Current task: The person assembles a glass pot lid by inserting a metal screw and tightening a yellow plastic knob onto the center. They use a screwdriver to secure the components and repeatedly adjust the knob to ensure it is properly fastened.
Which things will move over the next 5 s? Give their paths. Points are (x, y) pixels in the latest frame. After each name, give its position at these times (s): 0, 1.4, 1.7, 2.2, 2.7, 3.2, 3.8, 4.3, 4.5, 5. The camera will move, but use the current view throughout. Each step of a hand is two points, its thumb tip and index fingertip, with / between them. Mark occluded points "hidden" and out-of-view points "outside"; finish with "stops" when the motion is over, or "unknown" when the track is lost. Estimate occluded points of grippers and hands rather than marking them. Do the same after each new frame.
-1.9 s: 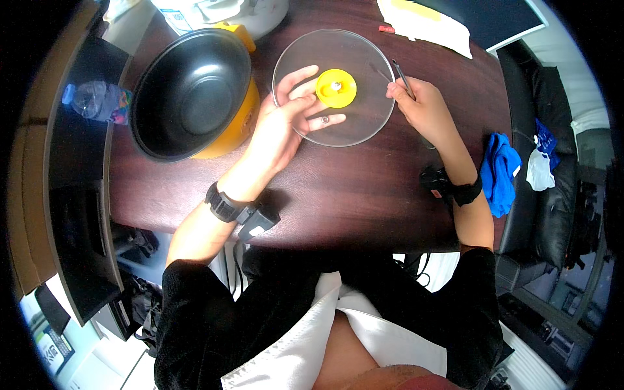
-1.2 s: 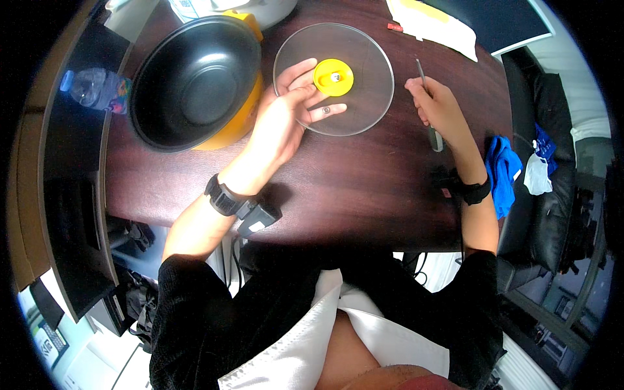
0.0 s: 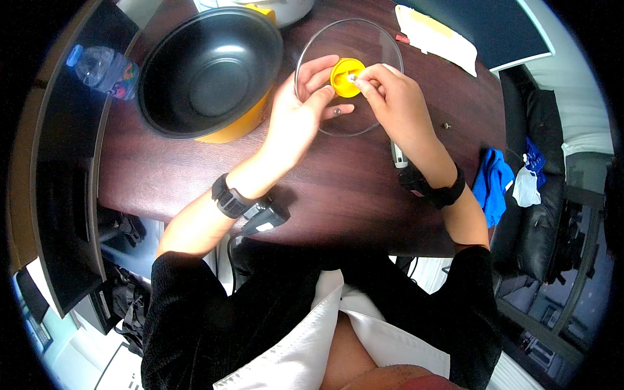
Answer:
glass pot lid with yellow knob: (348, 77) (356, 83) (355, 82) (358, 86) (366, 92) (371, 95) stops
small metal screw: (354, 78) (357, 82) (356, 82) (360, 87) (364, 93) stops
left hand: (333, 85)/(335, 58) (337, 93)/(346, 61) (336, 92)/(346, 63) (339, 98)/(350, 67) (344, 104)/(358, 75) (346, 108)/(363, 80) stops
right hand: (358, 82)/(367, 82) (357, 86)/(366, 80) (357, 83)/(363, 82) (358, 88)/(359, 91) (365, 95)/(366, 98) (370, 99)/(375, 98) (371, 101)/(372, 100) (367, 102)/(373, 102) (366, 101)/(373, 103) (368, 104)/(376, 96)

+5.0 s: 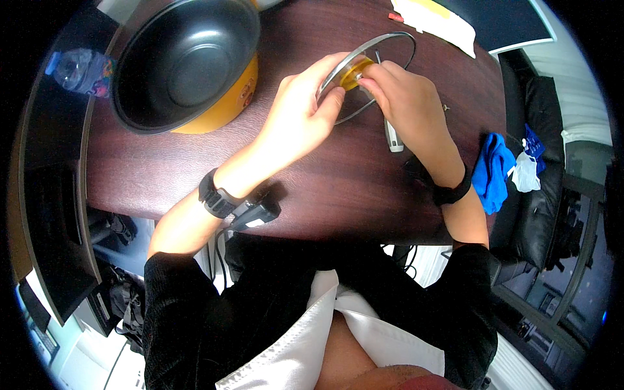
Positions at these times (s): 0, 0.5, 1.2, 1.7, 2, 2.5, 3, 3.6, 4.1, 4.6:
glass pot lid with yellow knob: (365, 77) (363, 76) (354, 71) (349, 67) (345, 71) (343, 77) (340, 75) stops
small metal screw: (360, 76) (359, 75) (353, 71) (350, 73) (349, 74) (346, 76) stops
left hand: (336, 91)/(354, 59) (337, 91)/(353, 57) (332, 83)/(346, 51) (331, 77)/(337, 45) (327, 77)/(332, 51) (323, 76)/(328, 57) (319, 73)/(324, 56) stops
right hand: (360, 84)/(369, 76) (360, 81)/(362, 85) (354, 74)/(358, 75) (355, 73)/(361, 69) (359, 77)/(358, 64) (355, 75)/(352, 68) (352, 73)/(360, 67) stops

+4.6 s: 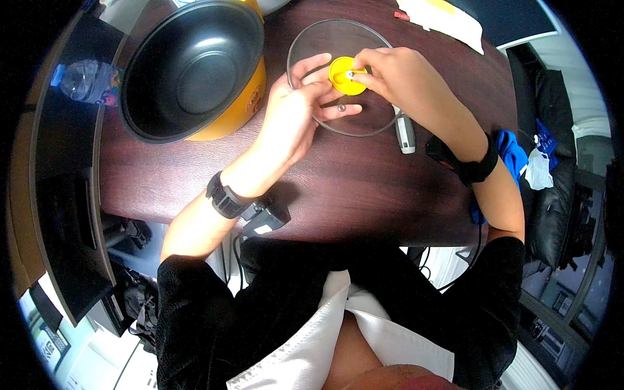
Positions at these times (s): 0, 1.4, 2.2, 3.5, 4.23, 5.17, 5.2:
glass pot lid with yellow knob: (345, 77) (347, 77) (347, 77) (348, 75) (346, 75) (341, 63) (342, 63)
left hand: (327, 81)/(330, 57) (331, 79)/(334, 57) (331, 81)/(332, 57) (327, 79)/(329, 56) (327, 79)/(328, 58) (326, 76)/(324, 43) (326, 76)/(325, 42)
right hand: (357, 75)/(363, 68) (359, 74)/(365, 66) (359, 75)/(362, 66) (369, 97)/(370, 78) (361, 76)/(368, 74) (349, 64)/(359, 63) (349, 64)/(359, 63)

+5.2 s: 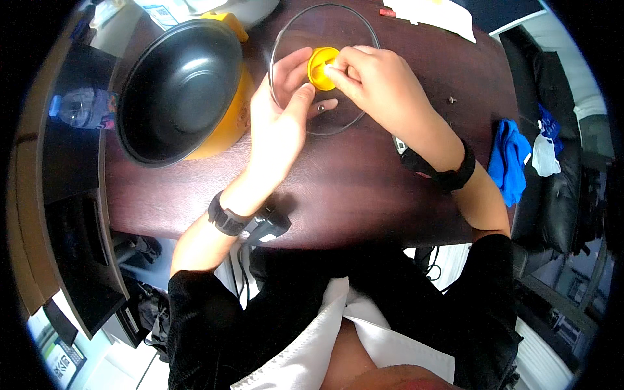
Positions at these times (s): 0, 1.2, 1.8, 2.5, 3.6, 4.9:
glass pot lid with yellow knob: (325, 69) (329, 63) (326, 65) (324, 65) (341, 76) (333, 75)
left hand: (310, 84)/(306, 50) (312, 83)/(314, 43) (308, 85)/(307, 44) (308, 82)/(307, 44) (320, 94)/(329, 58) (317, 89)/(322, 55)

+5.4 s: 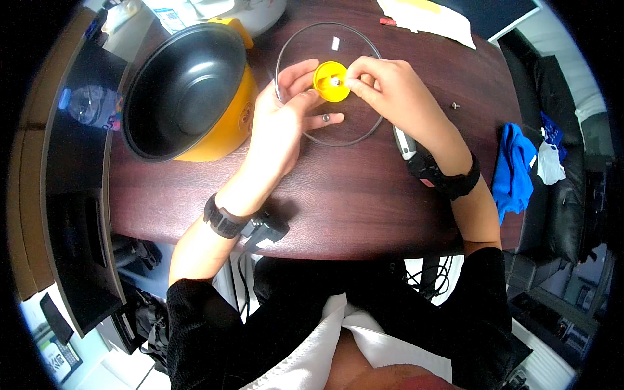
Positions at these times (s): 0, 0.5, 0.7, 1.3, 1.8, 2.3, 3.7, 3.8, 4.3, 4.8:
gray and white screwdriver: (402, 135) (402, 135) (402, 135) (414, 110) (408, 139) stops
small metal screw: (336, 81) (343, 92) (337, 91) (331, 91) (330, 91) (336, 92) stops
small white washer: (334, 81) (341, 92) (335, 91) (329, 91) (328, 91) (334, 93) stops
left hand: (314, 90)/(316, 64) (319, 93)/(325, 74) (314, 91)/(320, 74) (311, 88)/(316, 74) (309, 91)/(313, 76) (312, 97)/(316, 75) (315, 96)/(319, 72) (315, 95)/(318, 69) (317, 94)/(320, 64) (318, 95)/(324, 66)
right hand: (348, 83)/(352, 78) (347, 84)/(355, 84) (373, 92)/(398, 101) (413, 121)/(421, 127) (345, 98)/(354, 90) (338, 92)/(346, 88) (336, 96)/(344, 93) (337, 94)/(344, 88) (340, 88)/(347, 80) (341, 93)/(342, 81)

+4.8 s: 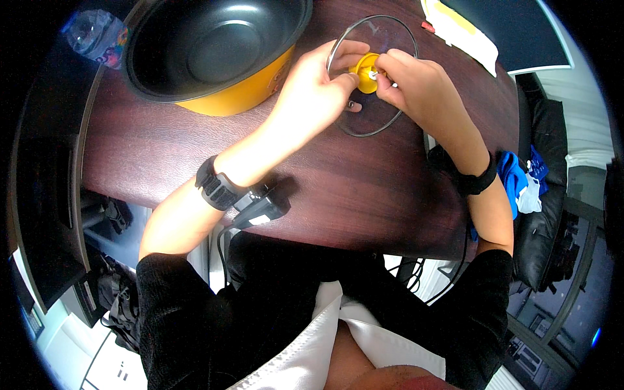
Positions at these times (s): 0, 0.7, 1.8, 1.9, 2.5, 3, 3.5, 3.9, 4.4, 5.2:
small metal screw: (375, 75) hidden hidden hidden hidden hidden hidden hidden (439, 114) hidden
small white washer: (372, 75) (372, 97) (379, 87) (376, 82) (374, 80) (383, 71) (384, 74) (384, 75) (377, 69) (374, 69)
left hand: (357, 76)/(369, 49) (346, 72)/(349, 55) (350, 73)/(357, 53) (353, 76)/(360, 55) (357, 78)/(364, 53) (358, 68)/(363, 43) (356, 68)/(363, 46) (355, 69)/(363, 48) (348, 68)/(355, 42) (347, 68)/(354, 44)
right hand: (377, 80)/(382, 70) (427, 95)/(441, 99) (381, 90)/(386, 85) (382, 83)/(383, 79) (379, 79)/(385, 85) (414, 66)/(421, 71) (420, 67)/(419, 80) (419, 68)/(418, 81) (464, 97)/(462, 101) (439, 110)/(449, 120)

